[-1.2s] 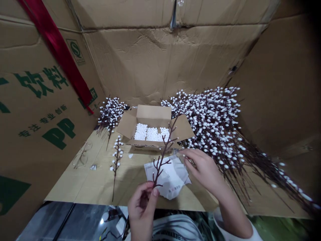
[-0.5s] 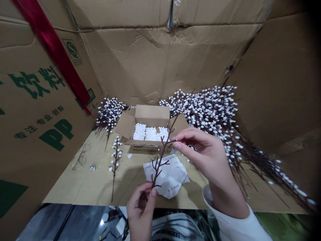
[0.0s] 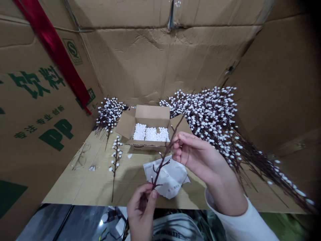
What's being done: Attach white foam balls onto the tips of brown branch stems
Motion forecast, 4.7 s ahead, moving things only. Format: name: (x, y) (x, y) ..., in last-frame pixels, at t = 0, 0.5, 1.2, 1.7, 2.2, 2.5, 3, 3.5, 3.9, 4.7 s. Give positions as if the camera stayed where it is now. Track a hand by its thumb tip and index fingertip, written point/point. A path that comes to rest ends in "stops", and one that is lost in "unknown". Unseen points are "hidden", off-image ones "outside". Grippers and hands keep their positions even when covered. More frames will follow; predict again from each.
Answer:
bare brown branch stem: (166, 153) (152, 147) (144, 144) (141, 142) (151, 140) (158, 142) (167, 149) (169, 152) (170, 157) (160, 145)
small white foam ball: hidden hidden hidden hidden (161, 166) (158, 173) (158, 176) (158, 179) (158, 181) hidden
left hand: (154, 190)/(152, 187) (147, 189)/(147, 186) (140, 185)/(142, 179) (140, 184)/(143, 180) (147, 178)/(146, 177) (151, 180)/(149, 178) (154, 180)/(156, 178) (154, 182)/(157, 180) (155, 182)/(159, 181) (152, 179)/(152, 169)
right hand: (179, 137)/(178, 141) (158, 132)/(160, 133) (155, 140)/(155, 136) (154, 129)/(156, 130) (161, 166)/(164, 165) (157, 176)/(159, 173) (159, 178)/(159, 175) (159, 180)/(158, 183) (159, 181)/(159, 185) (176, 168)/(170, 167)

